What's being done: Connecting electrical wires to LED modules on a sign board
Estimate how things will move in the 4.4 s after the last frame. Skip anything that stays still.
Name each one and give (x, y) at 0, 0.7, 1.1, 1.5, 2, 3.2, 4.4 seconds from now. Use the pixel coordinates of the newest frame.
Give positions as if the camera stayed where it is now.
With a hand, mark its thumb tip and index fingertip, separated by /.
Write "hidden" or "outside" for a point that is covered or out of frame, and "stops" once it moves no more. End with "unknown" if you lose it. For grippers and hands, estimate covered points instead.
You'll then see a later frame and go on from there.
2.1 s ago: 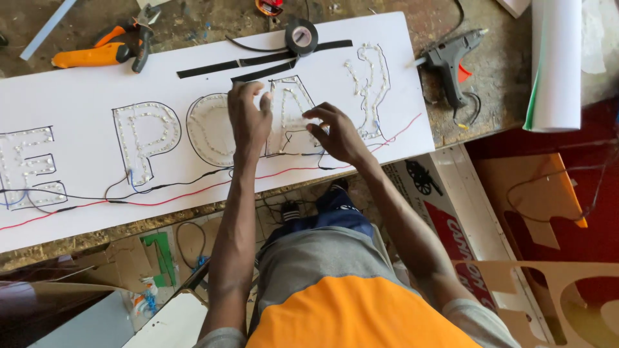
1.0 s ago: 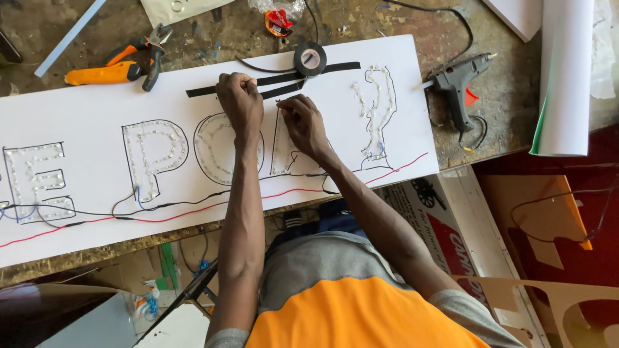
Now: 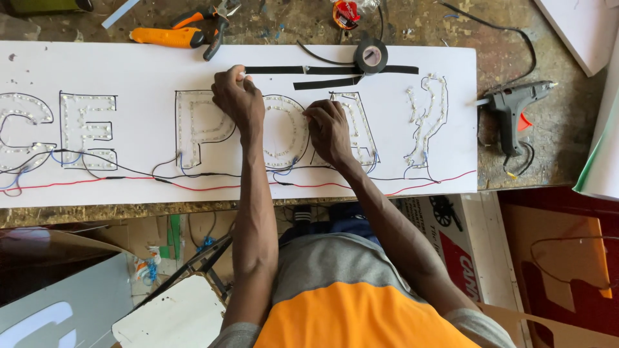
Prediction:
black tape strip: (274, 70) (282, 73) (359, 141) (402, 169) (408, 183) (368, 182) (376, 211)
thin black wire: (218, 174) (218, 174) (218, 174) (218, 174) (270, 171) (272, 175) (275, 175)
left hand: (246, 81)/(244, 69) (258, 79)/(262, 72) (332, 102)/(328, 113) (376, 139)/(373, 138) (340, 174)/(343, 171) (352, 173)/(358, 160) (353, 174)/(361, 178)
right hand: (312, 118)/(304, 115) (313, 116)/(308, 114) (378, 107)/(355, 90) (377, 140)/(367, 143) (398, 172)/(387, 175) (353, 172)/(349, 169) (361, 176)/(350, 181)

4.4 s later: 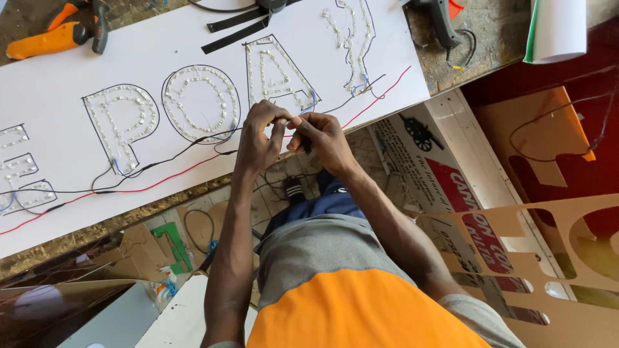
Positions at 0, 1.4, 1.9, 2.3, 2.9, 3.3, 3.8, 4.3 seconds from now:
black tape strip: (304, 141) (281, 100) (284, 111) (298, 103) (290, 94) (287, 75) (294, 85) (290, 108)
left hand: (285, 118)/(293, 118) (288, 114)/(288, 119) (278, 101)/(287, 112) (280, 102)/(288, 106) (283, 102)/(286, 95) (284, 100)/(288, 93) (287, 107)/(283, 105) (282, 106)/(292, 114)
right hand: (293, 116)/(286, 127) (294, 116)/(295, 115) (288, 113)/(282, 110) (287, 90)/(282, 89) (282, 88)/(282, 92) (282, 76)/(283, 87) (281, 87)/(279, 64) (284, 100)/(279, 81)

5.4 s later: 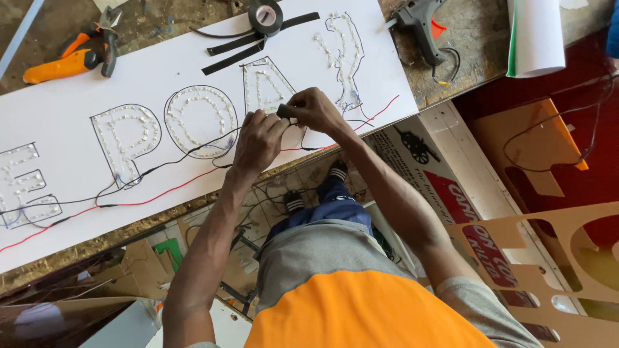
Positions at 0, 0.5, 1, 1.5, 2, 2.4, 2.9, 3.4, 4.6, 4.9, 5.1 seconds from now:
black tape strip: (286, 111) (279, 124) (279, 119) (287, 106) (285, 94) (286, 123) (285, 123) (286, 103) (289, 132) (287, 127) (286, 127)
thin black wire: (193, 150) (196, 151) (194, 152) (195, 151) (195, 160) (196, 161) (196, 163) (196, 159) (197, 167) stops
left hand: (287, 125)/(288, 123) (276, 118)/(284, 120) (277, 114)/(282, 121) (281, 124)/(283, 125) (288, 120)/(286, 118) (286, 122)/(288, 122) (280, 121)/(290, 124) (281, 117)/(284, 125) (278, 140)/(286, 130) (283, 117)/(286, 112) (280, 119)/(286, 122)
right hand: (284, 111)/(282, 113) (297, 127)/(282, 88) (282, 126)/(276, 123) (285, 103)/(282, 104) (287, 98)/(284, 107) (295, 125)/(286, 82) (290, 126)/(285, 124) (284, 107)/(280, 101) (289, 118)/(285, 118) (290, 119)/(287, 117) (290, 120)/(284, 122)

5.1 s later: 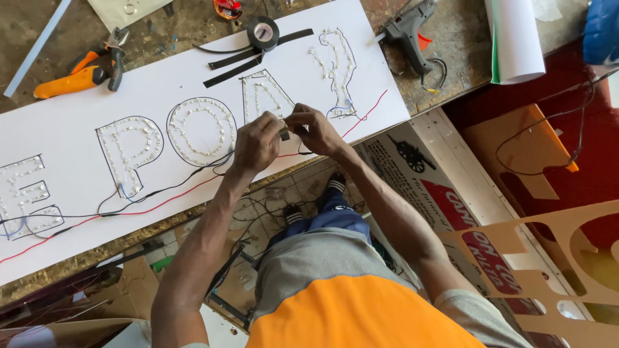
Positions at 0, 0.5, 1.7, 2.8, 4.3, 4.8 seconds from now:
black tape strip: (284, 133) (274, 116) (281, 132) (270, 122) (271, 137) (278, 131)
thin black wire: (197, 171) (197, 168) (196, 158) (196, 165) (191, 175) (192, 164)
left hand: (278, 126)/(284, 129) (272, 128)/(275, 135) (278, 127)/(280, 127) (271, 132)/(272, 139) (270, 139)/(272, 143) (276, 135)/(277, 134)
right hand: (288, 127)/(283, 129) (284, 136)/(280, 130) (287, 125)/(280, 132) (278, 135)/(276, 133) (282, 138)/(278, 141) (286, 133)/(283, 137)

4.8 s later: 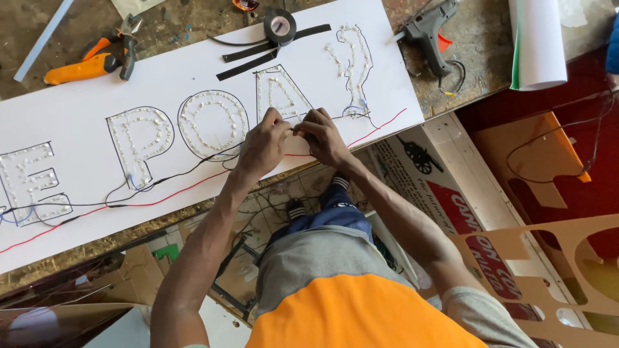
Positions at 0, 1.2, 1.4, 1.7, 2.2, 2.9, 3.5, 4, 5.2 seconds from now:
black electrical tape roll: (280, 26) (280, 26) (280, 26) (280, 26) (280, 26) outside (358, 29) stops
black tape strip: (248, 52) (248, 52) (248, 52) (248, 52) (248, 52) (248, 52) (255, 49) (289, 25) (368, 116)
thin black wire: (205, 159) (211, 167) (214, 172) (211, 174) (215, 151) (215, 151) (215, 151) (215, 151) (227, 160)
left hand: (289, 133)/(290, 132) (290, 135)/(292, 136) (288, 140)/(292, 154) (287, 137)/(289, 141) (277, 80)/(274, 72) (287, 89)/(281, 72) (237, 57)/(228, 57) (266, 33)/(270, 34) (346, 127)/(343, 125)
right hand: (299, 131)/(296, 135) (300, 132)/(295, 133) (300, 133)/(292, 133) (298, 136)/(290, 134) (295, 84)/(287, 73) (343, 0)/outside (324, 73)/(320, 58) (335, 69)/(329, 60) (379, 112)/(371, 118)

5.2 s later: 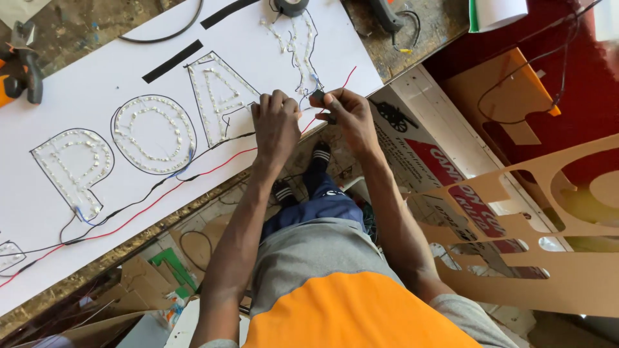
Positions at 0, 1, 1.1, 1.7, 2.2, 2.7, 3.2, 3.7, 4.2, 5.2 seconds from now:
black tape strip: (317, 99) (314, 117) (314, 115) (321, 108) (319, 100) (312, 99) (313, 99) (313, 105) (315, 84) (326, 92)
left hand: (299, 113)/(294, 111) (300, 110)/(317, 100) (295, 104)/(310, 95) (308, 111)/(312, 104) (312, 102)/(311, 103) (307, 99)/(306, 88) (308, 94)/(312, 94) (307, 93)/(311, 98) (312, 100)/(313, 103) (309, 101)/(318, 97)
right hand: (325, 94)/(320, 101) (320, 105)/(312, 105) (321, 105)/(313, 104) (326, 101)/(320, 100) (325, 97)/(320, 96) (315, 99)/(312, 97) (317, 103)/(310, 101) (313, 122)/(308, 127) (311, 72)/(308, 79) (321, 74)/(316, 84)

